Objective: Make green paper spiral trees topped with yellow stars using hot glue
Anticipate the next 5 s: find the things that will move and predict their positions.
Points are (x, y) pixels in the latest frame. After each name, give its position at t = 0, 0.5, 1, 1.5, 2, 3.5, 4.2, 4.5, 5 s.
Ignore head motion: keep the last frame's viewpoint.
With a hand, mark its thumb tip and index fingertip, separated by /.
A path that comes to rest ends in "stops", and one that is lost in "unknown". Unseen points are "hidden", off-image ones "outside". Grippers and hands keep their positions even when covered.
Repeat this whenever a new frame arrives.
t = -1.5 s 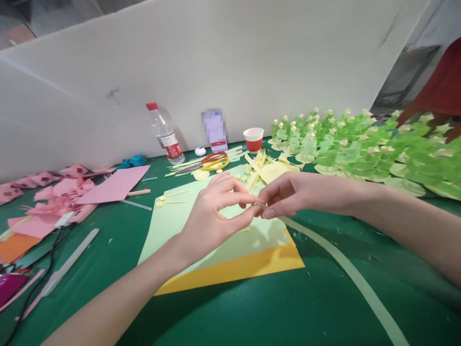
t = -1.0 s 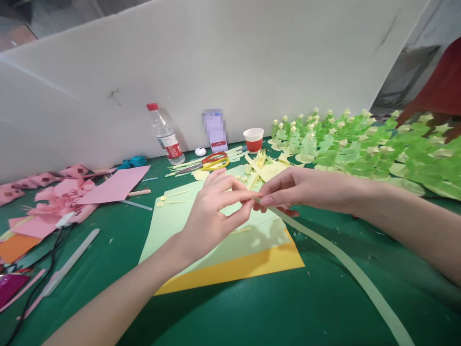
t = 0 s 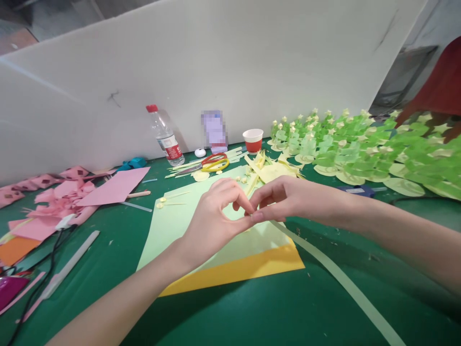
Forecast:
light green paper strip spiral: (334, 270) (338, 267) (329, 269) (325, 272) (334, 263) (325, 266) (312, 266) (305, 263) (303, 262)
left hand: (262, 213)/(250, 223) (261, 219)/(259, 227) (265, 222)/(272, 230) (268, 225)/(272, 229) (269, 225)/(271, 227) (271, 227)/(268, 230) (271, 227)/(266, 236) (272, 224)/(255, 227) (273, 228)/(258, 232)
right hand: (249, 220)/(252, 227) (256, 231)/(254, 232) (256, 222)/(266, 232) (256, 224)/(264, 232) (255, 221)/(266, 231) (254, 223)/(267, 230) (255, 231)/(266, 236) (249, 222)/(262, 229) (250, 227)/(265, 234)

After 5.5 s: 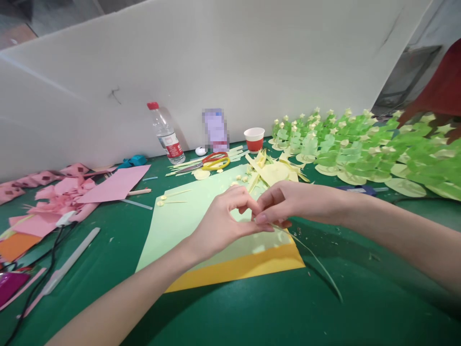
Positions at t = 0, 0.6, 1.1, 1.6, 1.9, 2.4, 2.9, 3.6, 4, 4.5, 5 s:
light green paper strip spiral: (303, 244) (293, 248) (296, 252) (298, 246) (289, 234) (277, 225) (282, 233) (282, 227) (274, 224) (258, 224) (258, 222)
left hand: (275, 228)/(263, 228) (269, 219)/(270, 216) (265, 222)/(271, 231) (273, 227)/(269, 232) (275, 226)/(258, 229) (270, 223)/(262, 228) (275, 231)/(267, 231) (272, 228)/(275, 232) (273, 230)/(272, 235) (274, 231)/(258, 233) (271, 229)/(263, 233)

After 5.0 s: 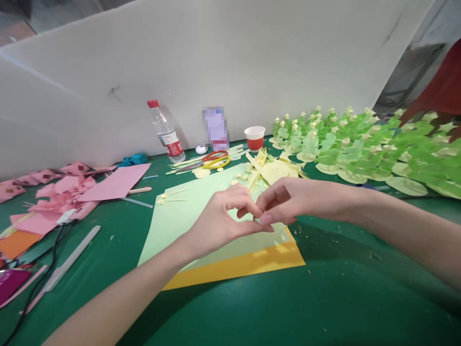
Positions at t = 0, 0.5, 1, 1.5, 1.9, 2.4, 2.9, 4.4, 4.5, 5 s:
light green paper strip spiral: (259, 220) (255, 222) (268, 217) (272, 230) (264, 208) (263, 191) (284, 203) (277, 190) (274, 191) (265, 199)
left hand: (271, 227)/(263, 231) (276, 230)/(256, 227) (270, 225)/(281, 221) (270, 235)/(277, 238) (262, 212)/(265, 212) (258, 203)/(259, 207) (262, 200)/(254, 205) (241, 192)/(239, 199) (238, 190)/(236, 198) (251, 199)/(255, 188)
right hand: (257, 226)/(269, 233) (256, 225)/(268, 231) (265, 223)/(272, 227) (269, 238)/(273, 237) (262, 219)/(262, 221) (269, 205)/(245, 168) (265, 216)/(283, 208) (278, 202)/(301, 191) (280, 198)/(310, 187) (268, 212)/(285, 201)

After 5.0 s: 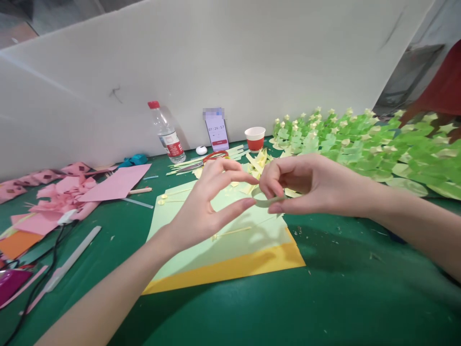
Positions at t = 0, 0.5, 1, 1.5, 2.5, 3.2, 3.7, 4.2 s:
light green paper strip spiral: (265, 200) (267, 200) (269, 207) (255, 196) (271, 218) (256, 219) (251, 211) (250, 207)
left hand: (252, 199)/(255, 188) (255, 201)/(258, 201) (255, 205)/(248, 213) (242, 196)/(235, 203) (260, 201)/(259, 201) (256, 213)/(247, 222) (245, 213)/(235, 220) (241, 208)/(231, 216)
right hand: (268, 212)/(285, 202) (259, 217)/(275, 202) (269, 217)/(270, 209) (273, 201)/(293, 191) (262, 217)/(265, 198) (265, 222)/(271, 211) (278, 203)/(293, 190) (286, 189)/(293, 185)

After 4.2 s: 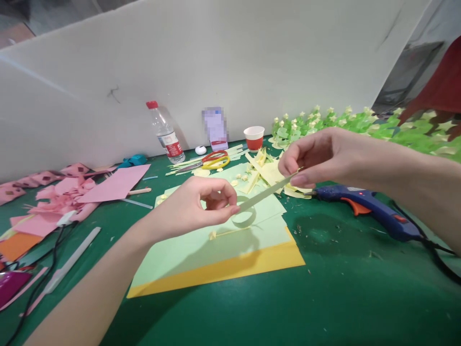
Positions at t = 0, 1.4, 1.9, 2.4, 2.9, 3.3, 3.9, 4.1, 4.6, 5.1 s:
light green paper strip spiral: (249, 207) (254, 215) (248, 219) (255, 225) (267, 249) (275, 245) (277, 240) (276, 237) (277, 243) (276, 251)
yellow stick topped with a star: (229, 232) (229, 232) (226, 234) (234, 227) (285, 182) (279, 190) (272, 203) (269, 202) (271, 205) (273, 208)
left hand: (240, 208)/(230, 216) (256, 198)/(252, 205) (254, 193)/(248, 200) (259, 200)/(254, 210) (276, 220)/(268, 226) (280, 222)/(274, 229) (274, 213)/(272, 223) (276, 217)/(276, 226) (279, 223)/(277, 231) (283, 227)/(283, 236)
right hand: (285, 189)/(291, 184) (255, 187)/(255, 195) (245, 237)/(249, 241) (253, 230)/(259, 234) (281, 191)/(283, 194) (274, 198)/(280, 208) (269, 221)/(273, 226) (267, 222)/(276, 231) (268, 227)/(277, 234) (272, 235)/(276, 236)

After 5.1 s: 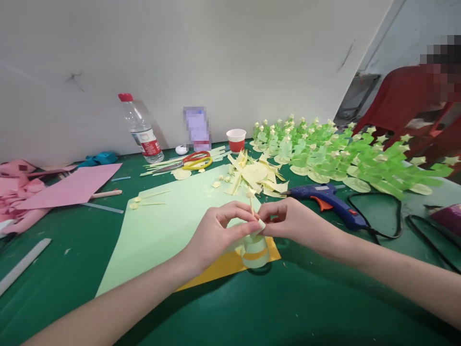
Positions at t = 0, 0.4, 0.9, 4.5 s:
light green paper strip spiral: (255, 248) (257, 243) (255, 239) (249, 237)
blue hot glue gun: (328, 198) (328, 198) (332, 189) (332, 189)
right hand: (252, 234)/(256, 234) (336, 214)/(344, 210) (340, 205)/(350, 206) (314, 212)/(334, 196)

